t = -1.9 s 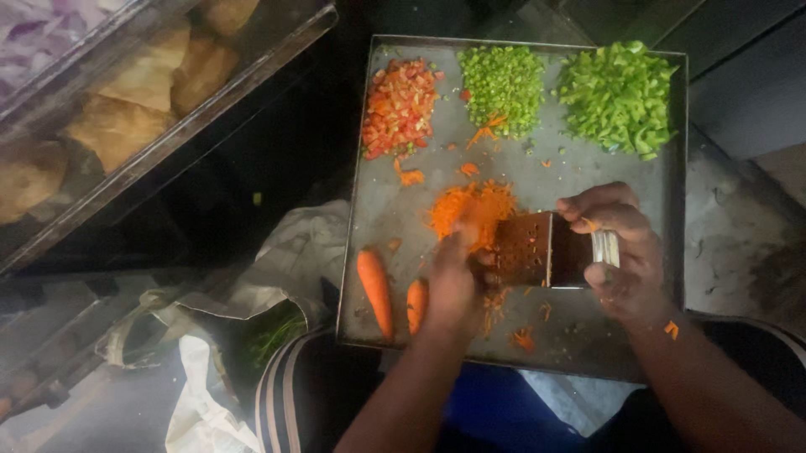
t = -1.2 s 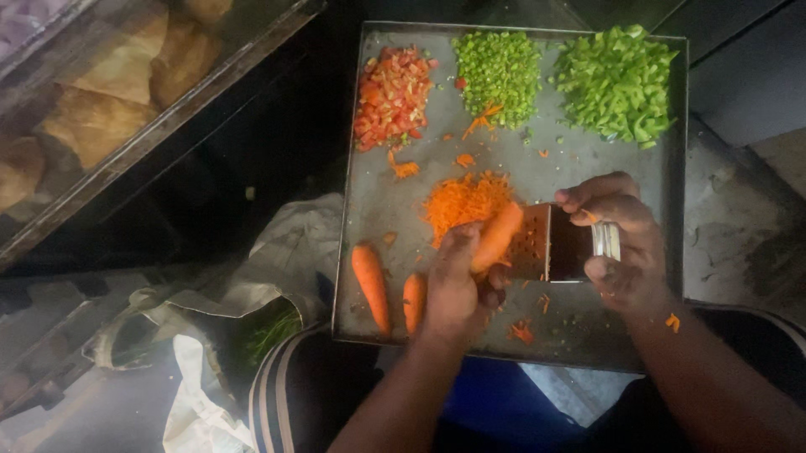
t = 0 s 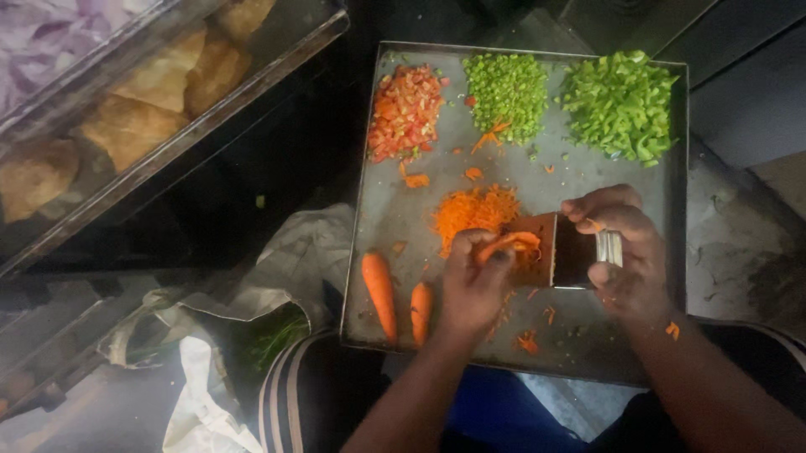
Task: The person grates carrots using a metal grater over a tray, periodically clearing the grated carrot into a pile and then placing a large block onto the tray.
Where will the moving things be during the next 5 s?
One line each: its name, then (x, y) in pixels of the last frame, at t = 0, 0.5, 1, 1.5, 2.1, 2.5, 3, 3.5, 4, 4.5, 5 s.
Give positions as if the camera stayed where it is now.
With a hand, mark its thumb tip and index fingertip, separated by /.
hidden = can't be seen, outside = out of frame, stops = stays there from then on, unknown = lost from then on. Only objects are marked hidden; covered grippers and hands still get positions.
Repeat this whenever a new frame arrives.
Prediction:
metal box grater: (557, 250) (555, 251) (558, 253) (549, 251) (552, 252) (617, 239) (597, 250) (557, 258) (563, 258) (558, 252) (555, 261)
thick carrot: (506, 244) (508, 240) (515, 246) (524, 248) (463, 218) (429, 201) (459, 217) hidden hidden hidden hidden
left hand: (507, 250)/(496, 235) (510, 245)/(508, 252) (515, 252)/(510, 251) (512, 241)/(507, 245) (507, 240)/(498, 246) (421, 200)/(423, 198) (477, 224)/(469, 220) (497, 232)/(492, 250) (499, 243)/(500, 252) (499, 229)/(496, 242) (501, 240)/(508, 254)
right hand: (594, 271)/(587, 221) (592, 272)/(584, 224) (594, 274)/(584, 229) (593, 275)/(576, 228) (594, 272)/(578, 228) (674, 252)/(685, 221) (606, 265)/(641, 213) (577, 294)/(579, 249) (586, 288)/(587, 247) (578, 277)/(580, 234) (575, 294)/(581, 251)

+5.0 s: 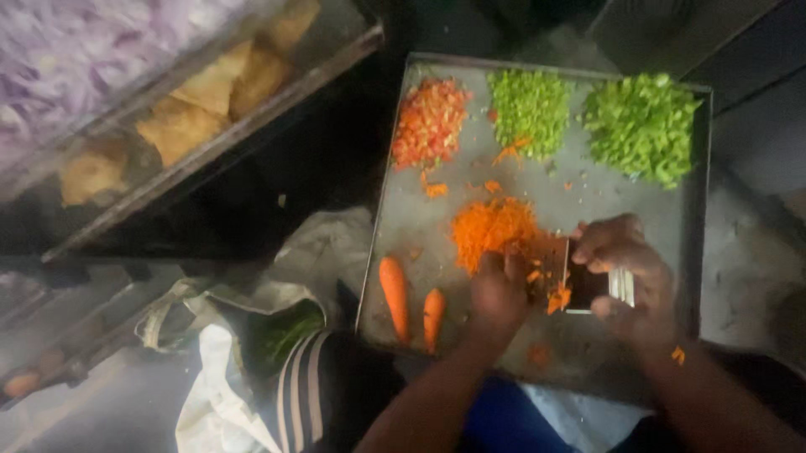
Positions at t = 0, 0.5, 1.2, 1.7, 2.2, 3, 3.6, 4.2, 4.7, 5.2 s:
thick carrot: hidden hidden (554, 252) (551, 246) (552, 246) (555, 245) (526, 255) (517, 250) (511, 255) (534, 261)
left hand: (515, 250)/(522, 264) (523, 258)/(514, 266) (546, 257)/(536, 261) (540, 251)/(524, 250) (523, 251)/(506, 255) (537, 252)/(528, 254) (518, 247)/(511, 248) (496, 228)/(516, 249) (511, 239)/(509, 238) (524, 245)/(520, 253)
right hand: (589, 306)/(596, 265) (597, 301)/(593, 262) (595, 301)/(594, 256) (598, 291)/(598, 244) (596, 296)/(605, 237) (598, 300)/(610, 245) (593, 297)/(604, 242) (593, 289)/(606, 233) (596, 292)/(608, 234) (591, 294)/(602, 238)

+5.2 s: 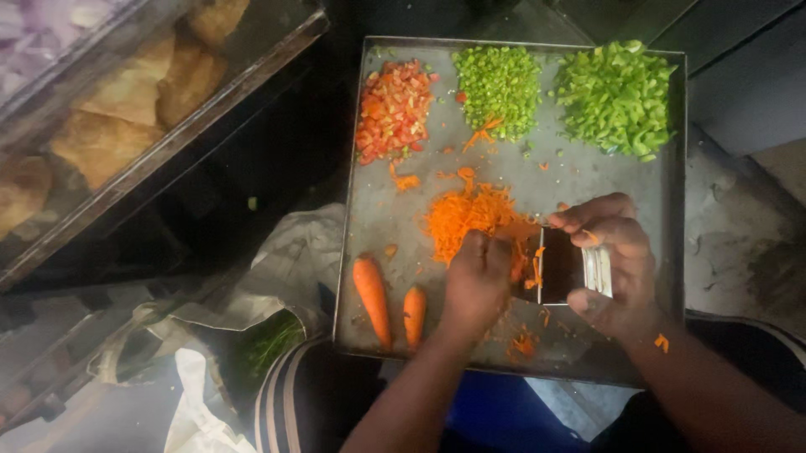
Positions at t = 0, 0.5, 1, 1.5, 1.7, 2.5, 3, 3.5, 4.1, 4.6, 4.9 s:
thick carrot: (515, 260) (516, 275) (487, 247) hidden hidden hidden (509, 252) (502, 259) (511, 258) (513, 268) (511, 269)
left hand: (503, 244)/(501, 253) (507, 250)/(489, 249) (475, 233)/(473, 230) (513, 257)/(503, 241) (528, 268)/(512, 268) (503, 262)/(493, 253) (505, 252)/(499, 244) (496, 264)/(489, 253) (510, 266)/(498, 242) (514, 253)/(506, 254) (504, 266)/(508, 244)

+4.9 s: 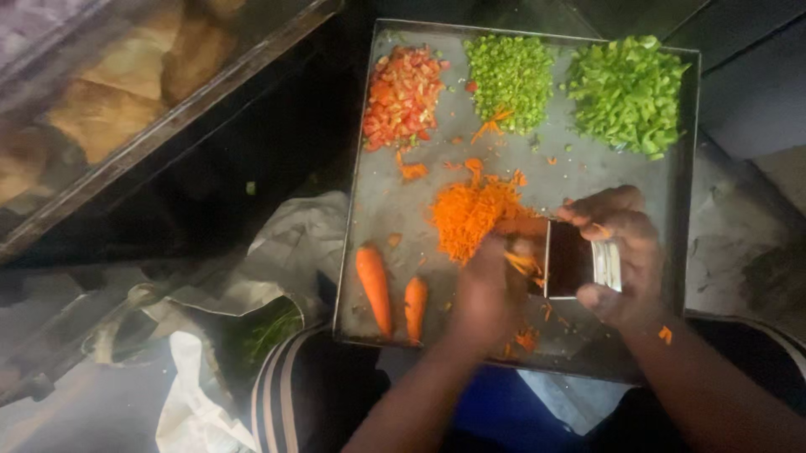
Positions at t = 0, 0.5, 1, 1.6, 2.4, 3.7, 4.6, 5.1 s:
thick carrot: (518, 262) (507, 258) (506, 250) hidden hidden hidden hidden (509, 257)
left hand: (510, 259)/(515, 237) (505, 265)/(504, 252) (507, 249)/(502, 244) (522, 248)/(507, 246) (509, 235)/(506, 241) (517, 243)/(512, 247) (520, 241)/(514, 256) (528, 261)/(518, 254)

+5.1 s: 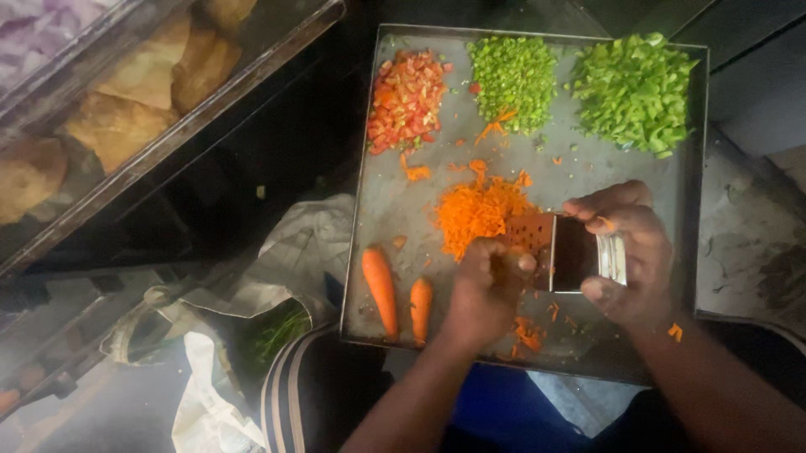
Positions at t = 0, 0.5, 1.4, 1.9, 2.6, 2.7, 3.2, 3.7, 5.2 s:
metal box grater: (558, 252) (557, 251) (559, 246) (591, 255) (605, 231) (666, 240) (686, 234) (671, 234) (685, 254)
thick carrot: (511, 258) hidden hidden hidden hidden hidden hidden hidden (379, 229)
left hand: (531, 262)/(521, 255) (515, 242)/(515, 249) (511, 242)/(507, 259) (454, 237)/(449, 227) (454, 236)/(446, 228) (464, 253)/(447, 233) (464, 268)/(461, 262) (466, 262)/(462, 262) (365, 206)/(366, 197)
right hand: (583, 284)/(594, 223) (584, 285)/(595, 221) (580, 278)/(592, 219) (695, 241)/(750, 205) (604, 260)/(624, 238) (685, 296)/(749, 226) (693, 233)/(721, 215) (670, 240)/(694, 217) (496, 226)/(491, 165)

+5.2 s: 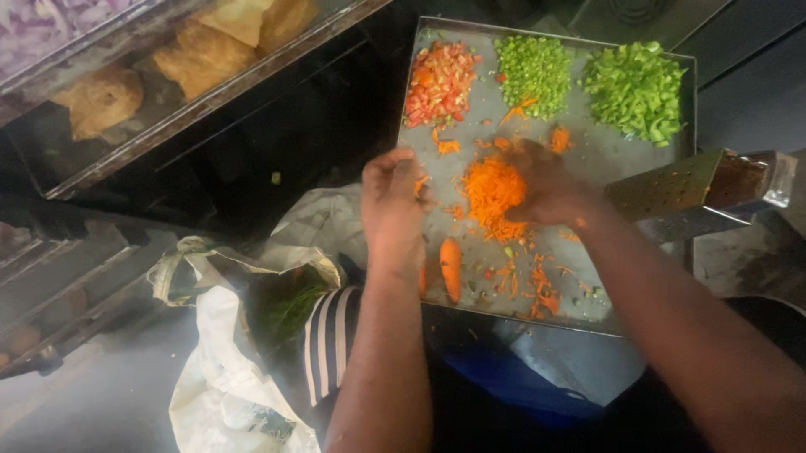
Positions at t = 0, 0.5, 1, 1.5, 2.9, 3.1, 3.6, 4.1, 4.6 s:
thick carrot: (418, 185) (405, 170) (380, 163) (354, 156) hidden hidden hidden hidden hidden
small carrot with dark marks: (451, 268) (451, 268) (451, 268) (451, 268) (519, 232) (515, 226) (506, 217) (440, 204) (469, 234)
pile of grated carrot: (497, 193) (513, 188) (513, 189) (512, 184) (519, 181) stops
left hand: (409, 160)/(407, 156) (429, 171)/(408, 146) (420, 168)/(400, 144) (336, 161)/(315, 143) (489, 219)/(489, 215) (443, 201)/(453, 200) (445, 205)/(429, 179) (453, 212)/(432, 201) (434, 225)/(404, 199)
right hand: (508, 207)/(504, 150) (543, 158)/(551, 132) (512, 225)/(520, 168) (532, 238)/(536, 198) (532, 238)/(527, 222) (538, 232)/(534, 216) (541, 218)/(534, 208) (520, 233)/(516, 222) (782, 178)/(801, 171)

